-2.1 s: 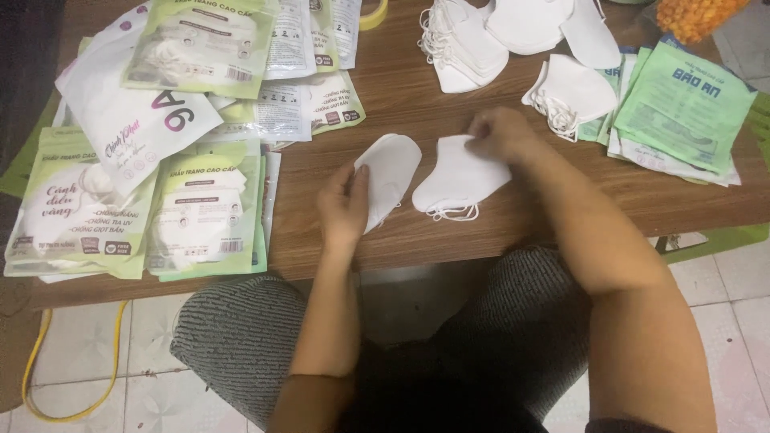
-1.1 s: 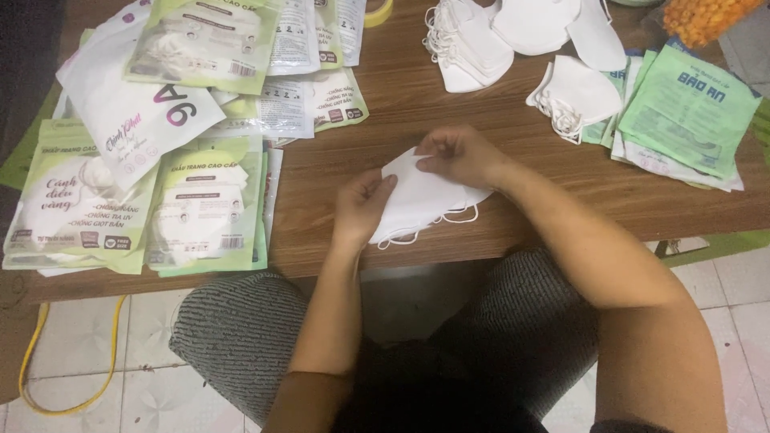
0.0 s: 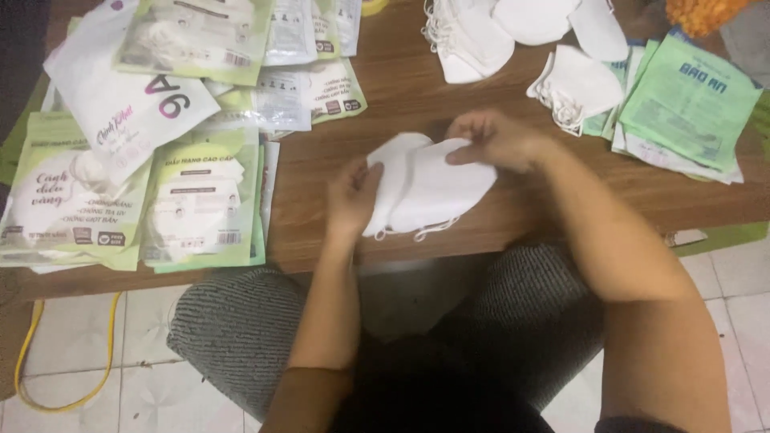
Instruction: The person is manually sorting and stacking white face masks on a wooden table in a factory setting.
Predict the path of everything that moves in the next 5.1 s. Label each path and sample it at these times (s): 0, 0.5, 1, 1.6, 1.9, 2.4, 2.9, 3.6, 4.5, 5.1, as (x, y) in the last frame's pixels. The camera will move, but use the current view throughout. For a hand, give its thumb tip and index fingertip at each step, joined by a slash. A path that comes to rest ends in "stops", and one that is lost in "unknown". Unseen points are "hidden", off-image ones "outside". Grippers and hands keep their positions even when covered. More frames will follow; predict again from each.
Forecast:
stack of white face masks: (392, 180) (410, 187) (412, 187) (408, 183) (384, 161) (403, 183) (411, 191) (413, 197) (406, 187) (405, 185)
bundle of white face masks: (535, 14) (535, 14) outside outside (500, 125) (495, 155) (496, 158) (497, 142) stops
left hand: (378, 168)/(377, 161) (383, 167)/(381, 165) (382, 167)/(383, 166) (379, 170)/(377, 159) (358, 152)/(352, 145) (371, 164)/(361, 144) (385, 176)/(397, 165) (397, 169)/(397, 166) (381, 168)/(381, 169) (381, 165)/(377, 166)
right hand: (449, 163)/(449, 149) (460, 130)/(459, 119) (546, 59)/(544, 6) outside (523, 110)/(523, 91) (485, 157)/(491, 113) (498, 151)/(501, 125) (423, 176)/(421, 163) (493, 151)/(500, 118) (504, 116)/(501, 105)

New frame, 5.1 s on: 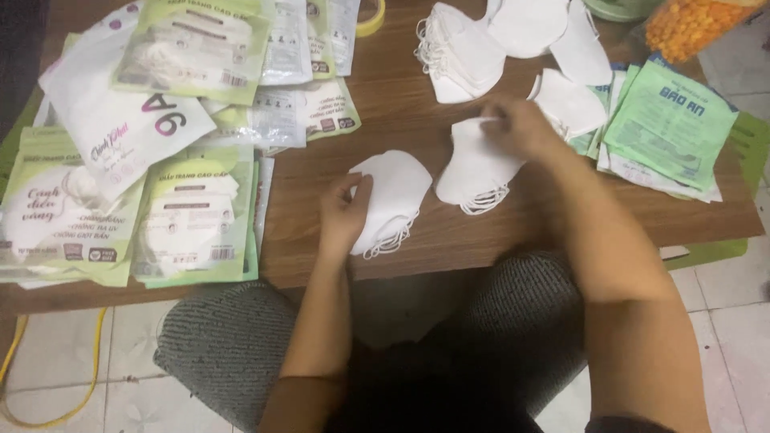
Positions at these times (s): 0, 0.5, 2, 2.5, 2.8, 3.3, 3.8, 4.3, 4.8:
left hand: (366, 178)/(362, 178) (380, 182)/(375, 182) (376, 183)/(370, 182) (365, 179)/(364, 177) (364, 176)/(367, 174) (366, 176)/(371, 172) (376, 178)/(378, 176) (386, 187)/(376, 170) (356, 180)/(358, 165)
right hand: (489, 130)/(486, 119) (423, 163)/(419, 160) (482, 160)/(492, 117) (481, 164)/(490, 126) (485, 152)/(489, 124) (475, 142)/(469, 135) (412, 171)/(412, 162) (411, 179)/(411, 174) (480, 164)/(489, 123)

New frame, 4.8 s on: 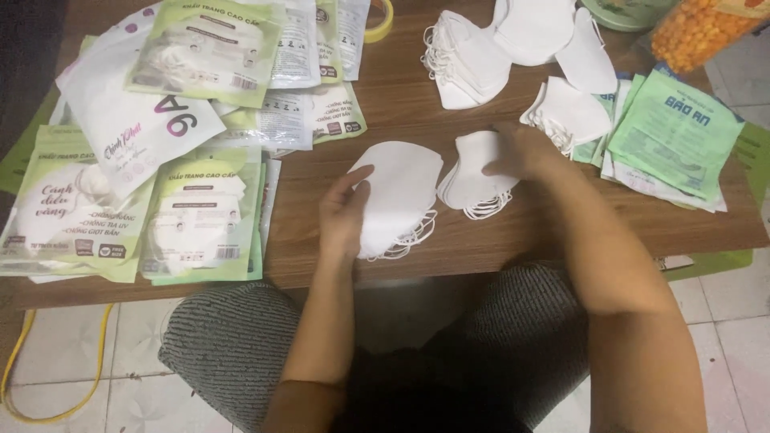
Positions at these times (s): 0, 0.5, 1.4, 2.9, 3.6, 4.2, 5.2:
stack of white face masks: (397, 196) (400, 203) (398, 205) (398, 213) (394, 208) (404, 212) (401, 210)
left hand: (365, 186)/(368, 171) (373, 195)/(372, 178) (372, 182)/(377, 181) (375, 186)/(374, 181) (368, 182)/(374, 182) (373, 184)/(382, 185) (369, 184)/(375, 186)
right hand: (488, 172)/(496, 132) (483, 166)/(480, 131) (438, 164)/(436, 152) (476, 168)/(489, 137) (490, 140)/(486, 126) (430, 167)/(428, 160) (470, 182)/(474, 132)

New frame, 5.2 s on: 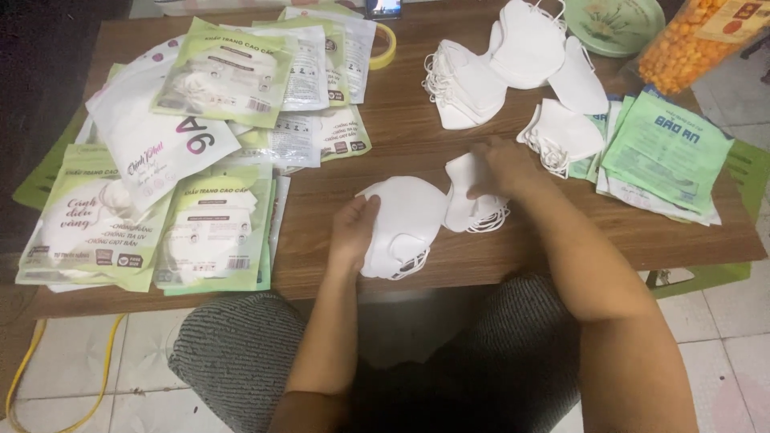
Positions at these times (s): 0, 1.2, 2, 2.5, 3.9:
right hand: (470, 197)/(473, 150) (464, 182)/(458, 171) (464, 175)/(465, 164) (469, 195)/(480, 157) (470, 191)/(485, 151)

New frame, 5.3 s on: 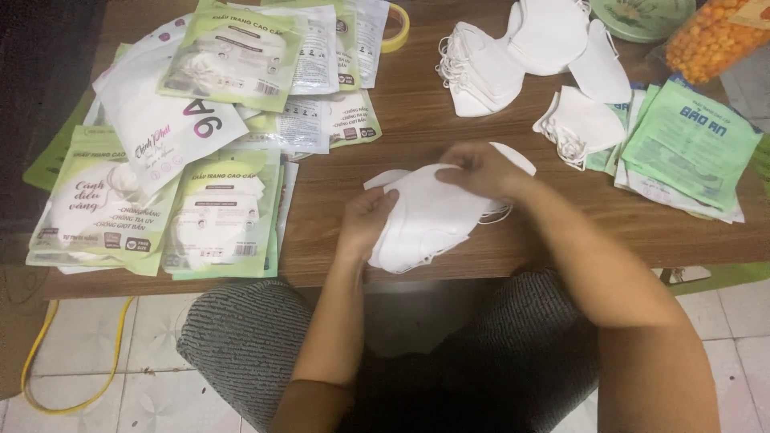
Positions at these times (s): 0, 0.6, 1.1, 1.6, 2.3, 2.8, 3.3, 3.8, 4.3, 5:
bundle of white face masks: (505, 174) (505, 174) (505, 174) (505, 174) (505, 174) (505, 174) (505, 174) (505, 174) (505, 174) (460, 147)
thin stack of white face masks: hidden hidden hidden hidden hidden (402, 182) (414, 172) (407, 201) (422, 199) (425, 204)
left hand: (392, 191)/(395, 193) (388, 189)/(394, 188) (401, 202)/(409, 193) (361, 196)/(366, 159) (386, 186)/(388, 178) (403, 169)/(407, 171) (408, 156)/(401, 158) (380, 178)/(377, 185) (401, 169)/(394, 174) (409, 178)/(404, 181)
right hand: (440, 177)/(440, 167) (423, 189)/(429, 174) (433, 174)/(433, 172) (487, 177)/(498, 146) (501, 144)/(504, 131) (479, 165)/(480, 149) (505, 162)/(509, 152) (480, 167)/(492, 129) (482, 157)/(499, 134) (490, 156)/(506, 140)

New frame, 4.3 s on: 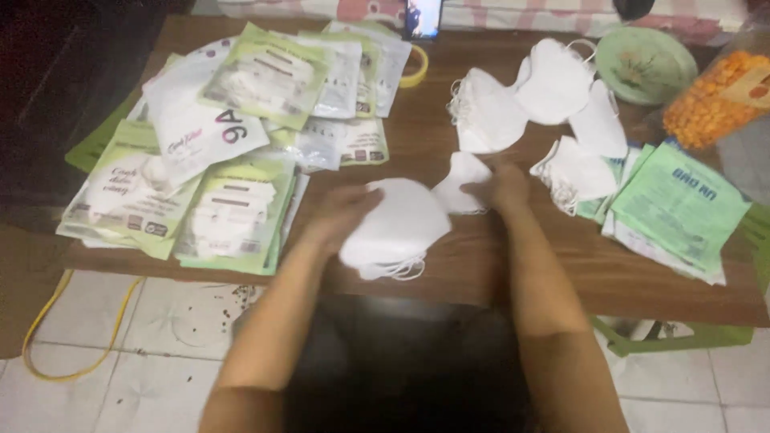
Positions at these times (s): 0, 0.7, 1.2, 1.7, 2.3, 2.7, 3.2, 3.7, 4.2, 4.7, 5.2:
stack of white face masks: (391, 259) (391, 259) (391, 259) (391, 259) (391, 259) (391, 259) (391, 259) (391, 259) (383, 245) (442, 222) (471, 208)
bundle of white face masks: (463, 184) (435, 181) (449, 165) (449, 165) (449, 165) (449, 183) (430, 150) hidden hidden hidden hidden
thin stack of white face masks: (397, 223) (404, 227) (386, 187) (409, 209) (383, 190) (379, 192) (374, 186) (391, 201) (350, 172) (363, 184) (388, 202)
left hand: (380, 193)/(376, 197) (391, 201)/(389, 203) (369, 182)/(370, 185) (387, 185)/(393, 191) (363, 173)/(370, 179) (350, 172)/(355, 183) (352, 168)/(359, 174) (371, 182)/(372, 183) (331, 161)/(335, 156) (341, 165)/(346, 165) (372, 180)/(377, 182)
right hand: (464, 189)/(483, 169) (472, 188)/(488, 175) (504, 162)/(508, 159) (432, 190)/(437, 189) (469, 184)/(476, 176) (477, 202)/(500, 191) (481, 174)/(491, 159) (404, 203)/(419, 178) (380, 216)/(397, 195) (416, 241)/(414, 214) (467, 193)/(479, 163)

